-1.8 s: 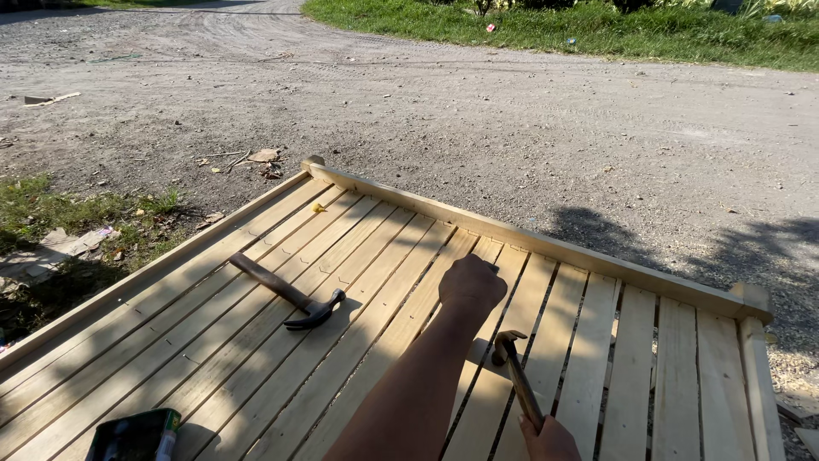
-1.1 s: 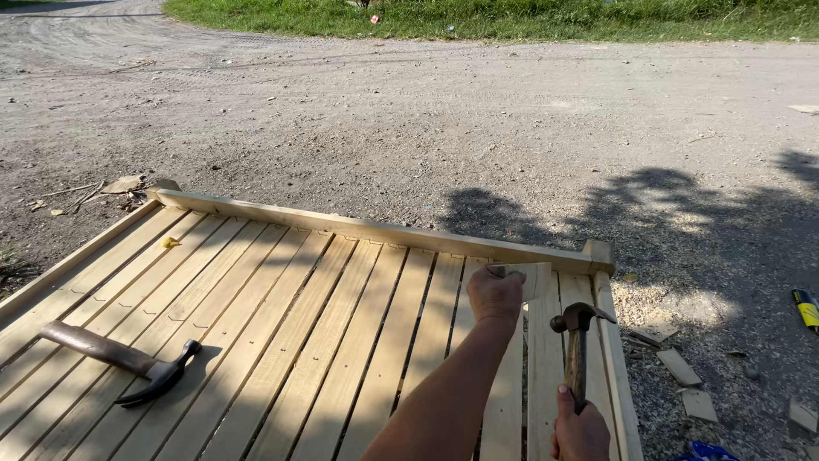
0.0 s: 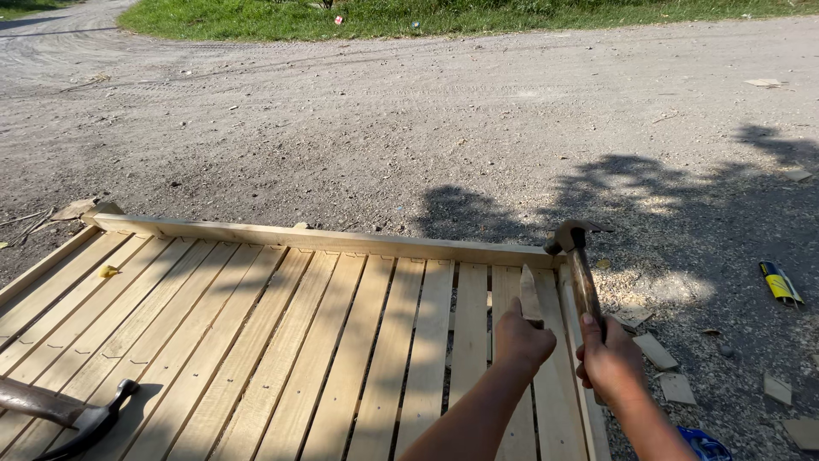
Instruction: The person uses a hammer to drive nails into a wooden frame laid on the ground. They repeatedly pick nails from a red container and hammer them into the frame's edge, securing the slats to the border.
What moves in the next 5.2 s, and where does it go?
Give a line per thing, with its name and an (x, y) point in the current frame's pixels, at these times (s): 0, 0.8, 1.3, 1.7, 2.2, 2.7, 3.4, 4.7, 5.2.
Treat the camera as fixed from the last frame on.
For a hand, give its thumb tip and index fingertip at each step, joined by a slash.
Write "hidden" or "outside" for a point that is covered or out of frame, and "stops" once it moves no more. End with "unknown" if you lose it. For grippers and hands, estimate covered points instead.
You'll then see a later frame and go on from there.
claw hammer with yellowish-brown wooden handle: (582, 279) (575, 232) (581, 233) (586, 279) (631, 229) (616, 233) (591, 261) (599, 285) (600, 289)
pointed wooden wedge: (530, 297) (543, 303) (548, 293) (555, 250) (559, 254) (566, 253) (566, 261) (558, 275) (558, 275)
left hand: (545, 334)/(520, 303) (566, 335)/(555, 336) (569, 312)/(554, 316) (577, 271)/(540, 248) (562, 277)/(541, 229) (575, 277)/(552, 227) (574, 285)/(548, 228) (541, 299)/(530, 245) (534, 310)/(522, 255)
right hand: (586, 316)/(585, 339) (578, 277)/(588, 293) (588, 276)/(593, 298) (589, 305)/(584, 332) (622, 284)/(610, 303) (611, 291)/(616, 310) (602, 297)/(616, 315) (602, 322)/(607, 343) (608, 321)/(615, 342)

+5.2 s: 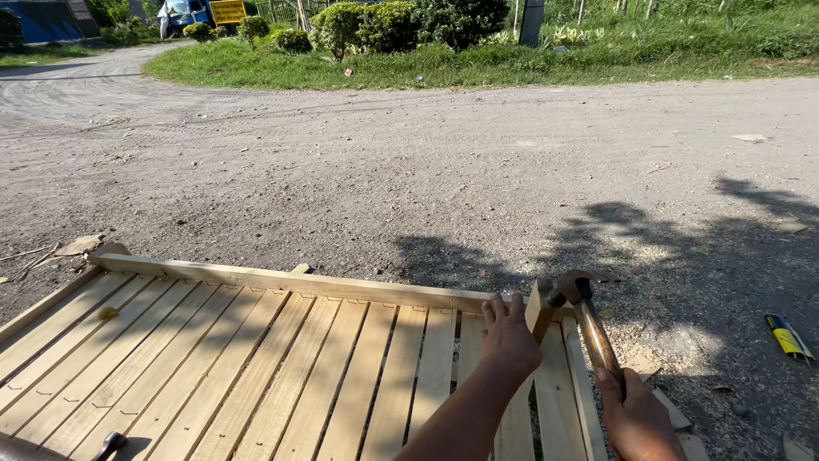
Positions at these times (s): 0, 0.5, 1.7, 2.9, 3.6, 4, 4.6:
claw hammer with yellowish-brown wooden handle: (592, 330) (635, 270) (680, 204) (640, 325) (600, 300) (632, 339) (603, 352)
left hand: (527, 350)/(515, 294) (524, 354)/(513, 298) (513, 368)/(505, 315) (546, 329)/(550, 294) (505, 335)/(497, 295) (523, 344)/(527, 303) (545, 345)/(558, 308)
right hand: (602, 364)/(610, 387) (623, 324)/(626, 339) (677, 256)/(662, 280) (645, 363)/(630, 381) (605, 333)/(613, 344) (630, 377)/(624, 403) (603, 392)/(604, 403)

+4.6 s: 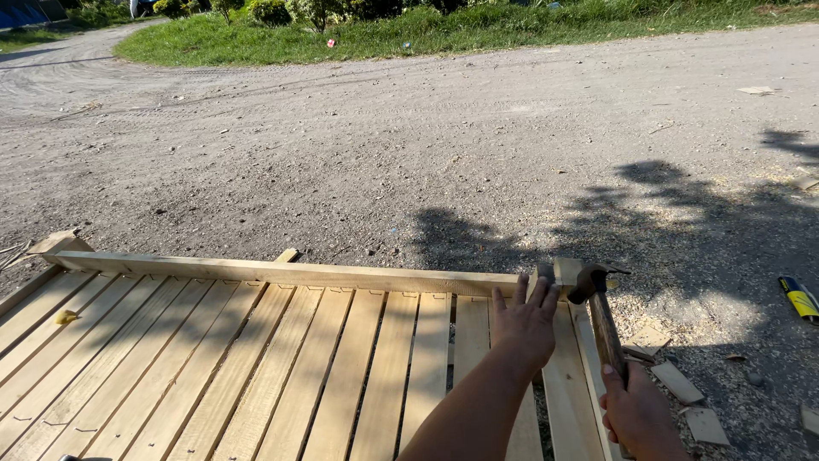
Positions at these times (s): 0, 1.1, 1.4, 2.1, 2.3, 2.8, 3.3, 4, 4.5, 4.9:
claw hammer with yellowish-brown wooden handle: (604, 325) (617, 292) (604, 310) (610, 309) (590, 327) (592, 323) (594, 324) (615, 292) (594, 337) (576, 289)
left hand: (543, 322)/(556, 282) (547, 331)/(565, 299) (545, 325)/(563, 297) (556, 326)/(571, 297) (554, 326)/(570, 295) (556, 325)/(572, 291) (562, 321)/(574, 289) (560, 323)/(571, 284) (497, 339)/(506, 309) (512, 330)/(511, 298)
right hand: (605, 368)/(605, 378) (603, 344)/(616, 354) (599, 351)/(603, 366) (593, 344)/(606, 355) (587, 357)/(594, 378) (591, 351)/(597, 374) (590, 347)/(598, 371) (599, 336)/(613, 354) (592, 352)/(585, 375) (564, 312)/(564, 334)

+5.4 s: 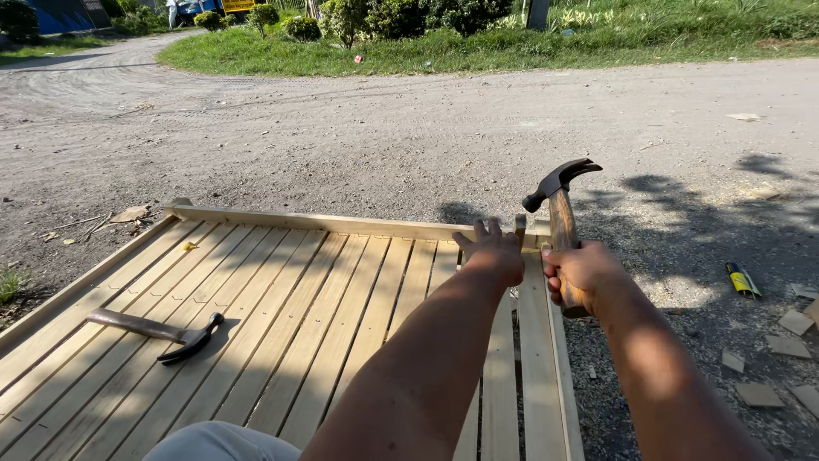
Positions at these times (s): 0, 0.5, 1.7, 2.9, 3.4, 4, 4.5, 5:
claw hammer with yellowish-brown wooden handle: (563, 224) (593, 213) (499, 207) (565, 242) (564, 266) (561, 283) (582, 282) (572, 289)
pointed wooden wedge: (520, 234) (520, 234) hidden (535, 251) (532, 249) (535, 266) (533, 266) (535, 297)
left hand: (509, 273)/(512, 232) (527, 278)/(526, 257) (433, 286)/(435, 265) (575, 277)/(528, 245) (549, 272)/(529, 266) (553, 279)/(537, 270) (550, 292)/(536, 272) (546, 323)/(539, 302)
right hand: (545, 251)/(547, 258) (585, 248)/(591, 255) (494, 229)/(498, 240) (559, 268)/(564, 278) (557, 291)/(564, 302) (553, 310)/(560, 317) (569, 305)/(574, 315) (561, 313)/(567, 323)

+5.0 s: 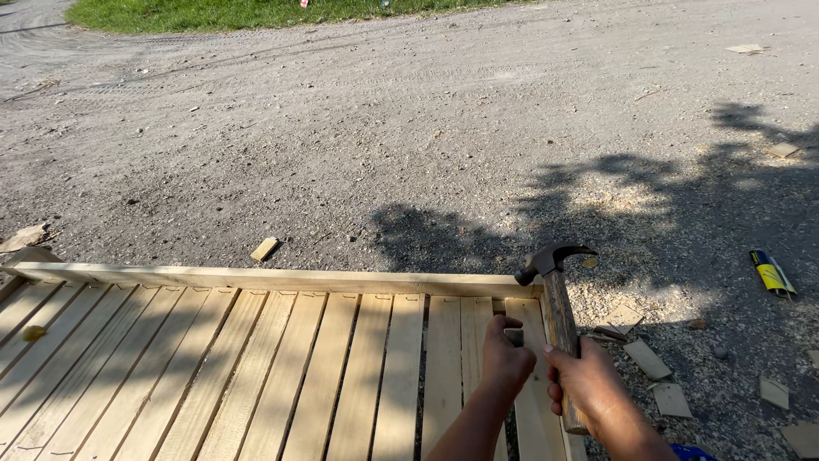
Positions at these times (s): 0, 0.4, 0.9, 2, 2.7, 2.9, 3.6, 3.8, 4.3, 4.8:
claw hammer with yellowish-brown wooden handle: (561, 314) (573, 317) (549, 330) (553, 355) (555, 363) (554, 371) (479, 344) (464, 338) (443, 377) (443, 377)
pointed wooden wedge: (513, 338) (516, 351) (519, 348) (519, 344) (511, 322) (510, 314) (523, 306) (525, 308) (529, 328) (542, 310)
left hand: (529, 354)/(518, 324) (506, 310)/(521, 330) (521, 313)/(532, 337) (500, 321)/(523, 347) (532, 334)/(517, 284) (533, 328)/(513, 278) (544, 322)/(519, 297) (545, 326)/(520, 300) (519, 280)/(520, 298) (553, 325)/(547, 315)
right hand: (547, 348)/(555, 359) (561, 351)/(565, 362) (542, 365)/(547, 372) (552, 379)/(551, 396) (554, 395)/(552, 409) (552, 400)/(550, 416) (478, 395)/(464, 416) (488, 381)/(469, 403) (552, 356)/(515, 368) (559, 329)/(531, 344)

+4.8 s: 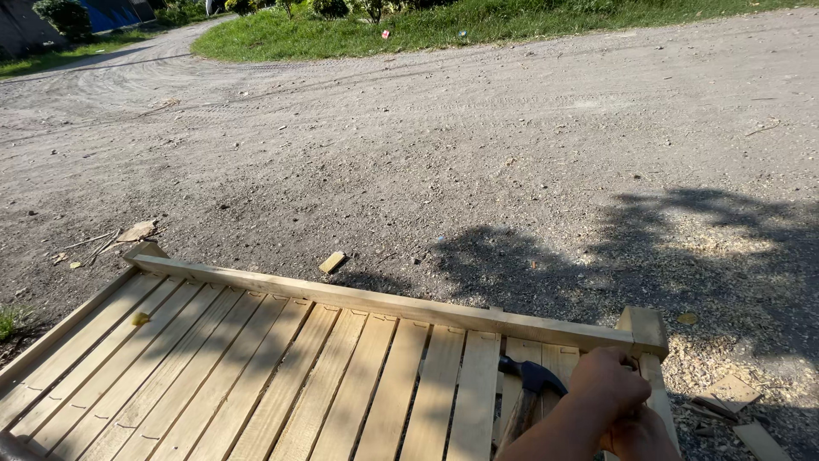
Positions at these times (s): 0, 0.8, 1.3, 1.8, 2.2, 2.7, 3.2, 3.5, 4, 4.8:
claw hammer with yellowish-brown wooden handle: (521, 415) (521, 415) (521, 415) (521, 415) (521, 415) (541, 420) (542, 410) (603, 433) (605, 435) (610, 423)
pointed wooden wedge: (628, 366) (632, 394) (599, 405) (608, 367) (564, 382) (521, 360) (495, 354) (523, 354) (509, 321) (557, 335)
left hand: (645, 387)/(636, 373) (685, 387)/(662, 420) (685, 430)/(658, 456) (743, 419)/(719, 433) (591, 403)/(561, 370) (515, 360)/(502, 332) (494, 354)/(481, 328) (521, 351)/(512, 335) (529, 330)/(520, 327) (589, 343)/(564, 308)
right hand: (647, 390)/(610, 402) (625, 378)/(599, 393) (653, 413)/(615, 411) (659, 458)/(626, 425) (577, 388)/(538, 379) outside (528, 413)/(520, 427) (566, 446)/outside outside (597, 447)/outside

